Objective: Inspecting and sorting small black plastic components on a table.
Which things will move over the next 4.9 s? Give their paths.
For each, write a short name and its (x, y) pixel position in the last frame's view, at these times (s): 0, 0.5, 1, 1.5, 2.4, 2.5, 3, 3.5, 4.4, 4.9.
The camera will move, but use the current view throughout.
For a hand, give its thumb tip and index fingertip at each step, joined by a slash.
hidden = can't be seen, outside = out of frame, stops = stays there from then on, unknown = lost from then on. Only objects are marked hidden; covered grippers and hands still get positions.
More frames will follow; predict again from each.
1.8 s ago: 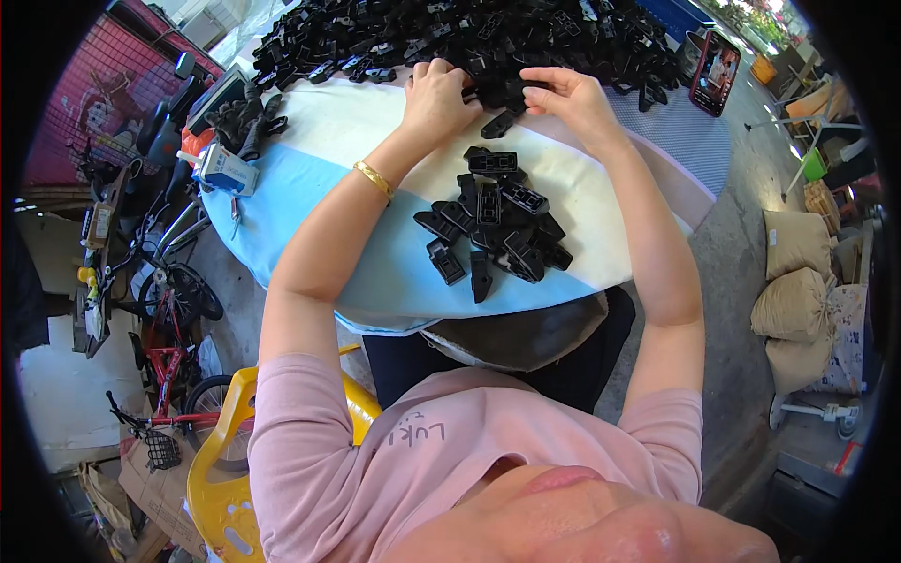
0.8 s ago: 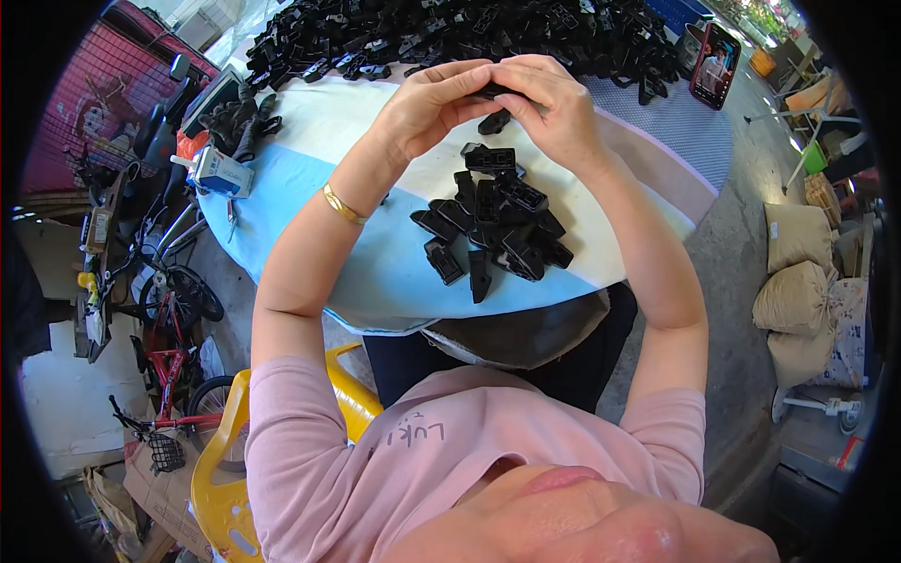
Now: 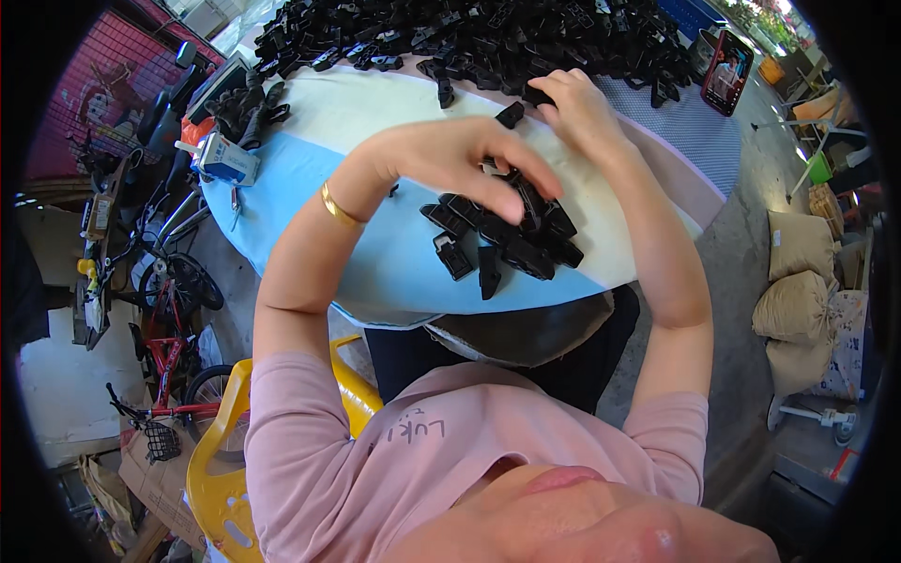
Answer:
black plastic component: (536, 94) (525, 79) (528, 78) (535, 85) (521, 79) (513, 89) (511, 101) (474, 127) (409, 179) (409, 179)
black plastic component: (510, 115) (510, 115) (510, 115) (510, 115) (510, 115) (510, 115) hidden hidden (555, 87) (522, 76)
left hand: (520, 202)/(548, 182) (475, 86)/(490, 70) (506, 75)/(512, 88) (511, 78)/(510, 69) (488, 64)/(506, 81) (490, 68)/(506, 86) (494, 85)/(505, 105) (518, 104)/(514, 110) (520, 117)/(500, 108) (489, 60)/(507, 73)
right hand: (548, 106)/(534, 85) (531, 86)/(531, 67) (517, 88)/(526, 69) (524, 96)/(532, 79) (532, 93)/(526, 59) (526, 99)/(515, 65) (514, 120)/(501, 88) (509, 119)/(499, 73) (548, 102)/(546, 71) (524, 93)/(521, 61)

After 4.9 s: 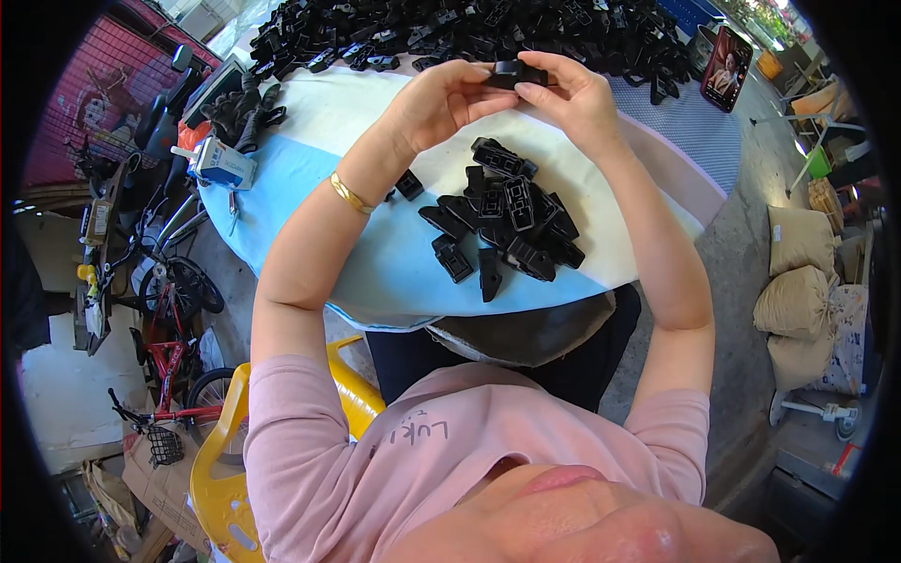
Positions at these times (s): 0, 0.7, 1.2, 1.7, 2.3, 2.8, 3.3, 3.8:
black plastic component: (518, 75) (506, 92) (509, 139) stops
black plastic component: hidden hidden hidden (437, 71) (464, 57) (471, 72) (514, 138) (517, 171)
left hand: (485, 59)/(504, 71) (509, 85)/(503, 69) (458, 82)/(431, 77) (438, 81)/(434, 74) (461, 71)/(464, 64) (480, 74)/(477, 55) (507, 150)/(533, 118) (519, 97)/(501, 84)
right hand: (520, 91)/(517, 59) (513, 99)/(507, 73) (517, 125)/(523, 121) (439, 66)/(448, 65) (481, 72)/(481, 49) (489, 83)/(483, 57) (562, 40)/(555, 22) (553, 47)/(536, 24)

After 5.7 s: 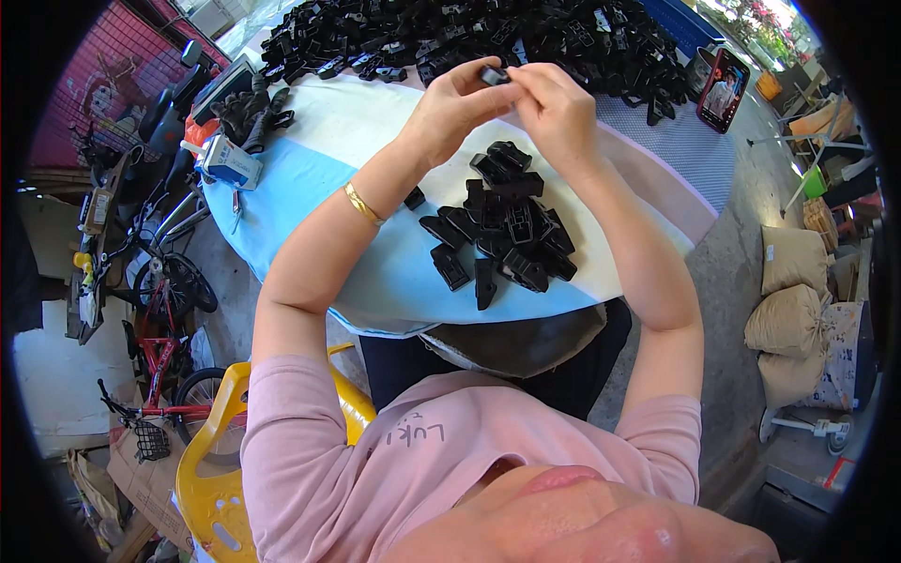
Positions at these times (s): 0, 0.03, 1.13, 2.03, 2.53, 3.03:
black plastic component: (494, 76) (487, 77) (526, 165) stops
black plastic component: hidden hidden (506, 104) (486, 102) (481, 100) (479, 109)
left hand: (502, 90)/(506, 73) (499, 85)/(504, 71) (454, 60)/(446, 58) (469, 87)/(487, 91) (468, 80)/(483, 99) (481, 86)/(491, 109)
right hand: (517, 82)/(513, 69) (513, 83)/(509, 69) (507, 116)/(501, 90) (505, 102)/(492, 85) (505, 108)/(490, 87) (505, 111)/(490, 90)

